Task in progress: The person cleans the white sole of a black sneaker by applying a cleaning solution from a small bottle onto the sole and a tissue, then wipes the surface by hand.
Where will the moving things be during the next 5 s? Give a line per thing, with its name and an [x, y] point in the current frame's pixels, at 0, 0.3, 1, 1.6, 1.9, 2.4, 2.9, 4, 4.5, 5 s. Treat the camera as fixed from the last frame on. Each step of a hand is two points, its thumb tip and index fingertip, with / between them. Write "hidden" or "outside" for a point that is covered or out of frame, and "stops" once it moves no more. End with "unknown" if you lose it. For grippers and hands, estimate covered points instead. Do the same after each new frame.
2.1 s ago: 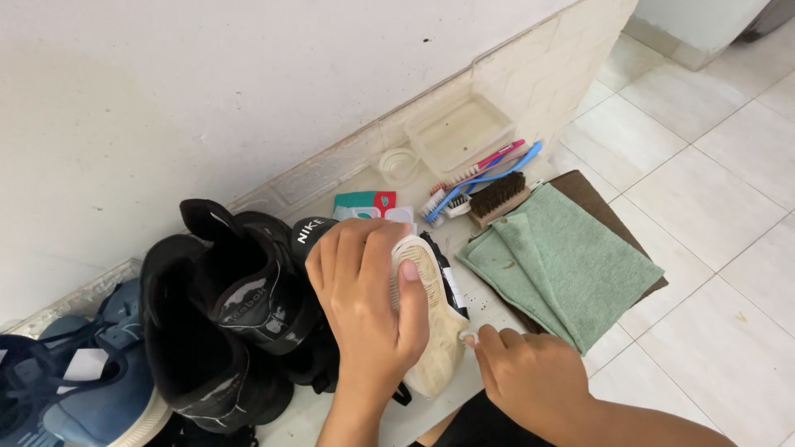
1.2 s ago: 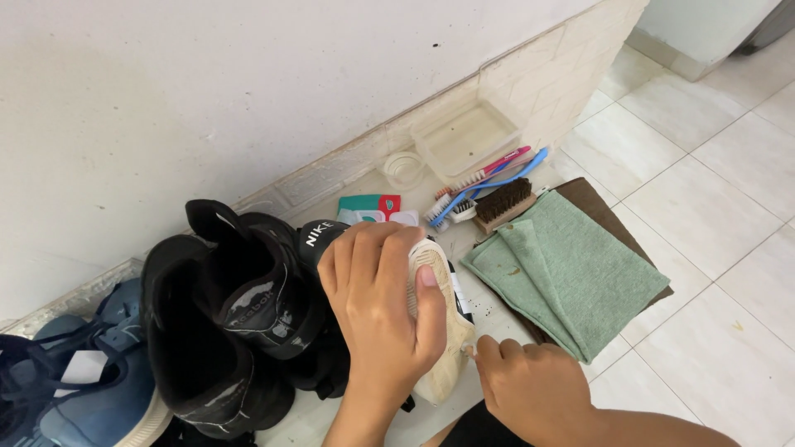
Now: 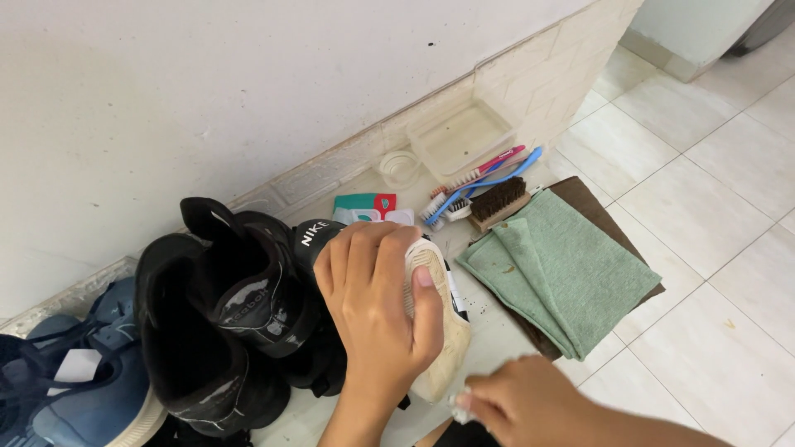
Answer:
black sneaker with white sole: [442, 319] [443, 320] [442, 316] [438, 314] [440, 307] [443, 298] [428, 281] [462, 292] [460, 305] [462, 306]
white tissue wrapped around a pink-handled tool: [461, 406] [479, 348] [470, 351] [480, 344] [469, 348] [478, 340] [475, 328] [531, 322] [487, 330] [502, 320]
left hand: [420, 269]/[419, 240] [420, 270]/[421, 238] [419, 268]/[419, 236] [418, 270]/[417, 240] [419, 267]/[417, 235] [422, 260]/[419, 228] [390, 235]/[397, 214] [448, 277]/[441, 237] [438, 269]/[437, 231] [436, 268]/[437, 230]
right hand: [458, 400]/[496, 413] [481, 349]/[512, 365] [470, 362]/[497, 371] [481, 355]/[509, 369] [467, 359]/[497, 371] [472, 347]/[503, 374] [479, 336]/[504, 354] [547, 344]/[528, 353] [478, 337]/[512, 361] [519, 342]/[500, 358]

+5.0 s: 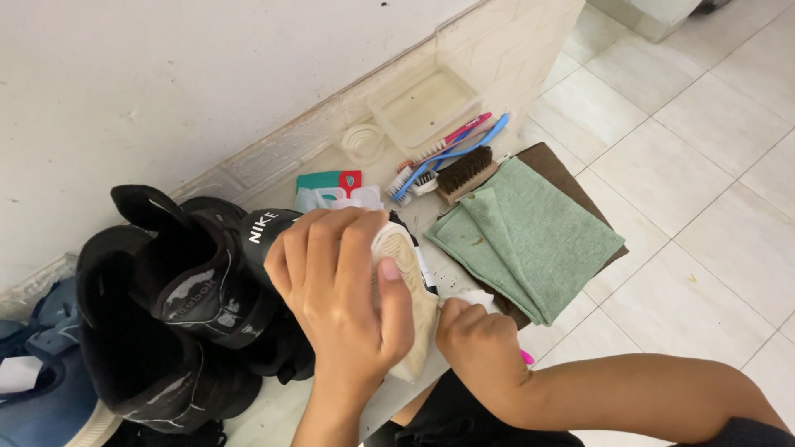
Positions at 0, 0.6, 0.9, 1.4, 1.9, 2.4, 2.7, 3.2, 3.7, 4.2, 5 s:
black sneaker with white sole: [414, 298] [400, 292] [401, 283] [397, 279] [397, 278] [409, 280] [401, 280] [396, 278] [397, 279] [391, 277] [391, 276]
white tissue wrapped around a pink-handled tool: [472, 299] [463, 320] [455, 327] [453, 326] [456, 327] [450, 327] [451, 335] [459, 324] [451, 326] [464, 308] [454, 316]
left hand: [382, 260]/[386, 218] [350, 236]/[369, 210] [349, 220]/[368, 200] [342, 214]/[359, 197] [344, 216]/[361, 199] [366, 228]/[376, 202] [345, 222]/[360, 199] [336, 217]/[355, 200] [343, 219]/[361, 202] [334, 215]/[349, 198] [344, 224]/[358, 198]
right hand: [489, 321]/[471, 337] [468, 331]/[489, 340] [461, 335]/[478, 346] [461, 332]/[473, 343] [461, 333]/[481, 351] [452, 335]/[476, 362] [454, 343]/[474, 360] [462, 330]/[486, 353] [450, 334]/[481, 355] [465, 319]/[477, 334] [452, 326]/[474, 346]

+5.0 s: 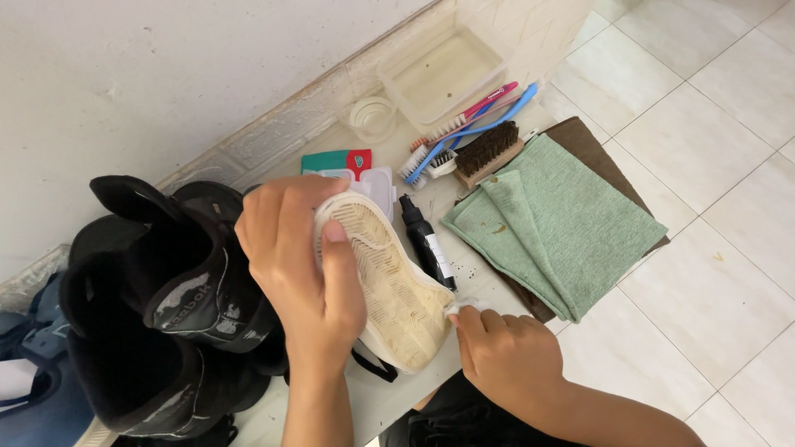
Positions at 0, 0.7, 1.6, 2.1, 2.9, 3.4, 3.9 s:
white tissue wrapped around a pink-handled tool: [460, 307] [453, 320] [447, 325] [432, 343] [424, 336] [477, 348] [461, 330]
left hand: [329, 223]/[348, 190] [325, 214]/[351, 190] [335, 211]/[353, 187] [325, 208]/[353, 183] [319, 216]/[348, 188] [299, 200]/[335, 180] [300, 186]/[333, 164]
right hand: [457, 317]/[480, 338] [447, 332]/[476, 357] [452, 337]/[470, 345] [438, 356]/[453, 355] [437, 349]/[445, 356] [482, 356]/[508, 373] [466, 339]/[484, 355]

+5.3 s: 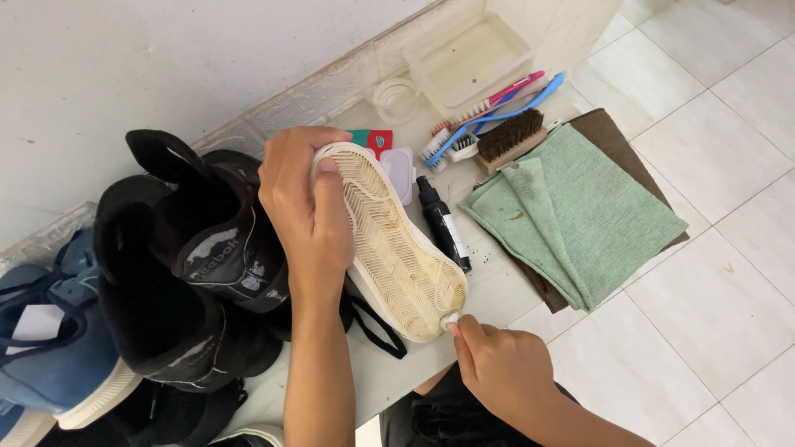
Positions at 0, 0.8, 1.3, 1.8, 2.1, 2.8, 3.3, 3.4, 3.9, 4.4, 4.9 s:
white tissue wrapped around a pink-handled tool: [450, 319] [458, 309] [450, 314] [449, 318] [456, 314] [452, 317] [466, 314] [470, 318] [454, 315] [460, 308] [451, 312]
left hand: [325, 159]/[350, 145] [326, 165]/[350, 147] [329, 169]/[351, 148] [330, 169]/[351, 146] [334, 167]/[353, 147] [336, 167]/[355, 147] [342, 171]/[361, 150] [341, 172]/[360, 152] [345, 167]/[365, 149] [345, 170]/[367, 149] [341, 172]/[362, 150]
right hand: [455, 333]/[471, 342] [464, 320]/[482, 336] [455, 326]/[474, 337] [454, 328]/[471, 339] [462, 322]/[478, 333] [457, 328]/[472, 336] [472, 322]/[492, 335] [478, 329]/[492, 335] [462, 327]/[478, 333] [462, 317]/[480, 329] [456, 323]/[474, 332]

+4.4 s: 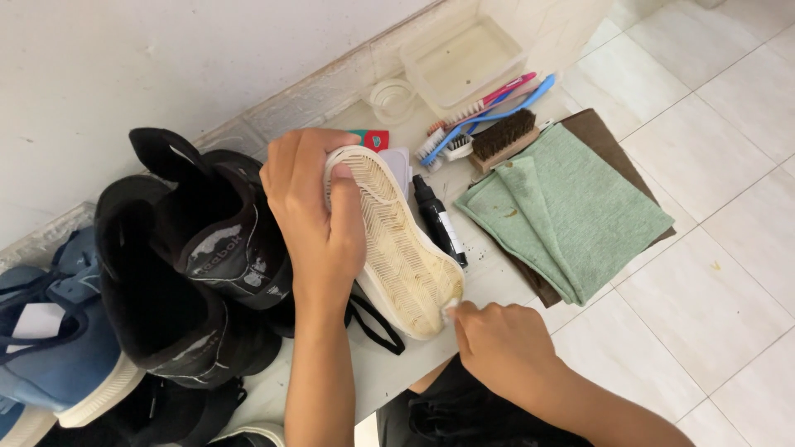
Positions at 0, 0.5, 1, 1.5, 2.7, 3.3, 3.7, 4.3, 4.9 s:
white tissue wrapped around a pink-handled tool: [452, 307] [443, 311] [445, 310] [444, 318] [452, 317] [448, 311] [465, 314] [481, 313] [466, 306]
left hand: [339, 170]/[359, 149] [334, 171]/[355, 151] [338, 173]/[359, 152] [339, 176]/[358, 154] [345, 182]/[362, 154] [350, 184]/[363, 154] [332, 168]/[360, 154] [324, 151]/[349, 141] [322, 154]/[350, 144]
right hand: [455, 316]/[472, 328] [449, 321]/[466, 331] [453, 321]/[469, 325] [451, 326]/[468, 326] [460, 325]/[479, 332] [453, 320]/[475, 334] [469, 319]/[485, 323] [486, 316]/[505, 335] [470, 310]/[492, 332]

